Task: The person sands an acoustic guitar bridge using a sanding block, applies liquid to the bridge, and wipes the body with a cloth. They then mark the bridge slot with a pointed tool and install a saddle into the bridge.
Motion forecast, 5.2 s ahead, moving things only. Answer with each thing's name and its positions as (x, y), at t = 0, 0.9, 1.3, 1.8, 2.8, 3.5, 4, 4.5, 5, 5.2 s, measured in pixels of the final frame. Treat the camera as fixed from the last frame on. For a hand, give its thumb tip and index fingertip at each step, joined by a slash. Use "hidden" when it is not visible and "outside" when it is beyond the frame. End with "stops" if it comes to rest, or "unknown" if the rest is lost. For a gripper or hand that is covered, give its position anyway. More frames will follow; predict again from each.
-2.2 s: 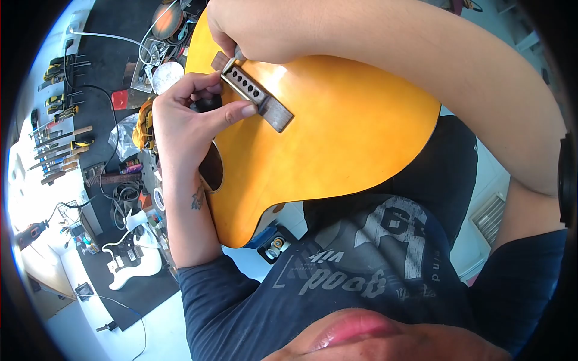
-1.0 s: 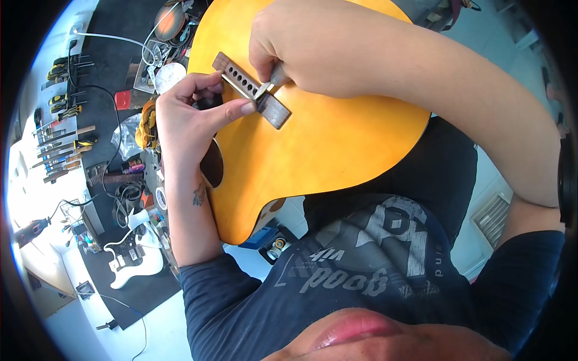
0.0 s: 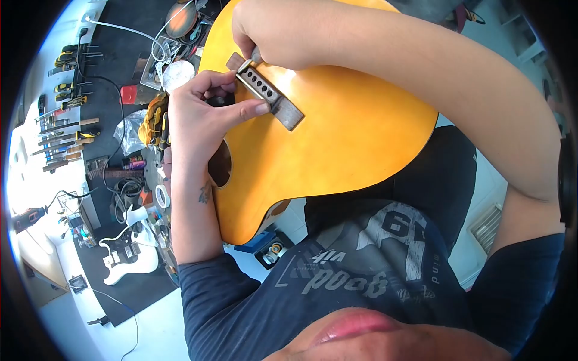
yellow pencil: (250, 61) (282, 85) (284, 87) (310, 20) (279, 21) (293, 7) outside stops
left hand: (258, 106)/(240, 81) (263, 107)/(238, 83) (263, 107)/(236, 82) (261, 113)/(234, 82) (251, 117)/(225, 72) (233, 101)/(227, 80) (226, 99)/(233, 82) (225, 94)/(230, 76) (222, 89)/(226, 74) (221, 92)/(222, 80)
right hand: (265, 47)/(261, 50) (303, 73)/(296, 85) (297, 79)/(289, 76) (352, 14)/(341, 13) (356, 37)/(340, 27) (356, 18)/(334, 1) outside outside (410, 222)/(415, 197) (313, 236)/(311, 222)

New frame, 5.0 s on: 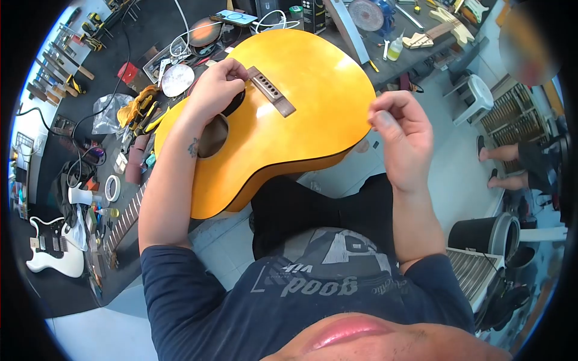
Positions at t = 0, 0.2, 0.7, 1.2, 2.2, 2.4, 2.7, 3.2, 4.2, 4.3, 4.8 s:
cream guitar saddle: (263, 90) (263, 90) (263, 90) (263, 90) (264, 90) (266, 91) (267, 92) (251, 71) (287, 77) (287, 79) (283, 90)
left hand: (240, 84)/(244, 77) (241, 84)/(242, 79) (246, 84)/(245, 77) (250, 82)/(246, 76) (251, 83)/(254, 74) (254, 87)/(262, 81) (256, 86)/(262, 83) (252, 69)/(256, 65) (272, 96)/(280, 78) (271, 100)/(279, 82) (272, 113)/(277, 87)
right hand: (376, 115)/(375, 106) (319, 145)/(319, 136) (320, 323)/(303, 302) (286, 248)/(282, 234) (317, 126)/(328, 137) (308, 107)/(318, 128) (310, 108)/(316, 128) (305, 107)/(303, 112) (308, 61)/(317, 46) (307, 61)/(316, 47) (301, 68)/(305, 55)

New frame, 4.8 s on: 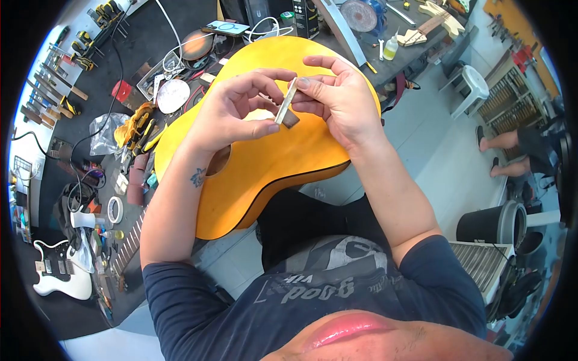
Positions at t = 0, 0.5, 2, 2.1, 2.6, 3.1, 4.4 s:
yellow pencil: (370, 67) (370, 67) (369, 63) (369, 63) (307, 66) (236, 85) (247, 98)
cream guitar saddle: (286, 101) (262, 102) stops
left hand: (277, 126)/(280, 99) (263, 105)/(246, 86) (264, 86)/(251, 88) (263, 88)/(251, 87) (273, 69)/(277, 58) (230, 96)/(228, 92) (238, 104)/(237, 97)
right hand: (303, 76)/(305, 62) (333, 60)/(323, 58) (367, 66)/(374, 67) (369, 67)/(376, 68) (318, 87)/(313, 91) (288, 101)/(293, 88) (280, 120)/(271, 94)

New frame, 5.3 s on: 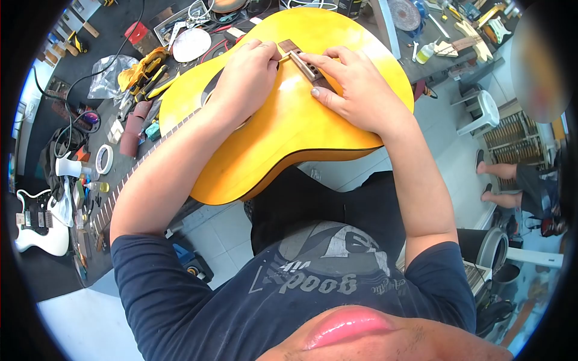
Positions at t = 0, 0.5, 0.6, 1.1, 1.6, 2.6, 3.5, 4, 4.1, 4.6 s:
yellow pencil: (282, 60) (280, 60) (282, 61) (298, 76) (302, 82) (301, 82) (279, 60) (281, 69) (285, 74) (254, 64)
left hand: (274, 61)/(273, 57) (274, 61)/(273, 59) (276, 63)/(275, 61) (289, 81)/(289, 77) (292, 85)/(295, 81) (289, 82)/(291, 77) (273, 59)/(273, 57) (279, 67)/(279, 65) (283, 73)/(283, 70) (281, 72)/(282, 66)

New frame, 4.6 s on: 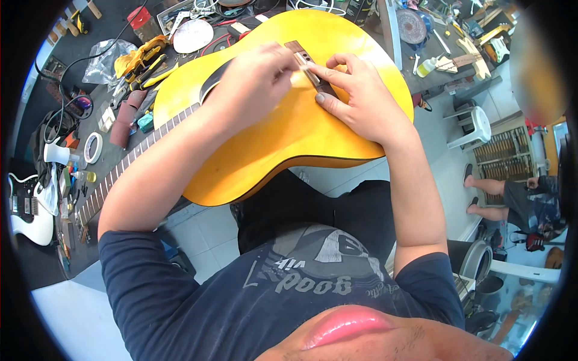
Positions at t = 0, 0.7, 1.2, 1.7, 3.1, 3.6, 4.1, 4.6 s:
yellow pencil: (275, 59) (242, 36) (267, 44) (273, 49) (112, 156) stops
cream guitar saddle: (305, 69) (305, 69) (305, 69) (305, 69) (309, 70) (342, 58) stops
left hand: (287, 74)/(289, 67) (239, 37)/(239, 35) (250, 51)/(253, 45) (260, 56)/(263, 53) (319, 84)/(304, 47) (340, 78)/(333, 12) (346, 77)/(332, 7) (342, 78)/(329, 5)
right hand: (321, 96)/(312, 70) (327, 83)/(319, 51) (418, 82)/(415, 65) (388, 186)/(398, 179) (390, 185)/(396, 189) (387, 182)/(394, 184) stops

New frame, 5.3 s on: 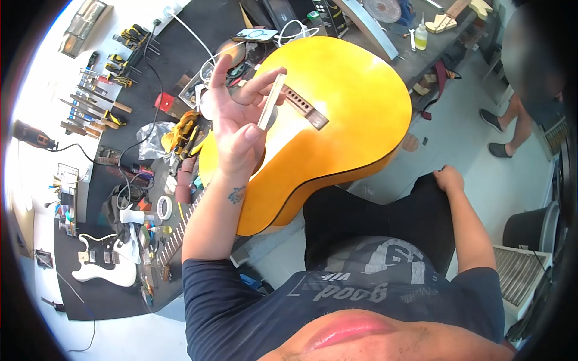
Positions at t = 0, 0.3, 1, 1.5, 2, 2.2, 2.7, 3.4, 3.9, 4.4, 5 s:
cream guitar saddle: (272, 101) (274, 102) (292, 102) stops
left hand: (255, 128)/(227, 56) (264, 124)/(234, 55) (302, 112)/(279, 88) (304, 112)/(283, 93) (301, 111)/(287, 101) (300, 112)/(287, 106) (238, 159)/(231, 151) (223, 228)/(221, 228) stops
right hand: (436, 173)/(444, 172) (436, 172)/(444, 172) (437, 173)/(444, 173) (435, 172)/(443, 173) (435, 172)/(443, 172) (435, 171)/(443, 171) (436, 172)/(445, 171) (429, 171)/(438, 161) (430, 172)/(434, 167) stops

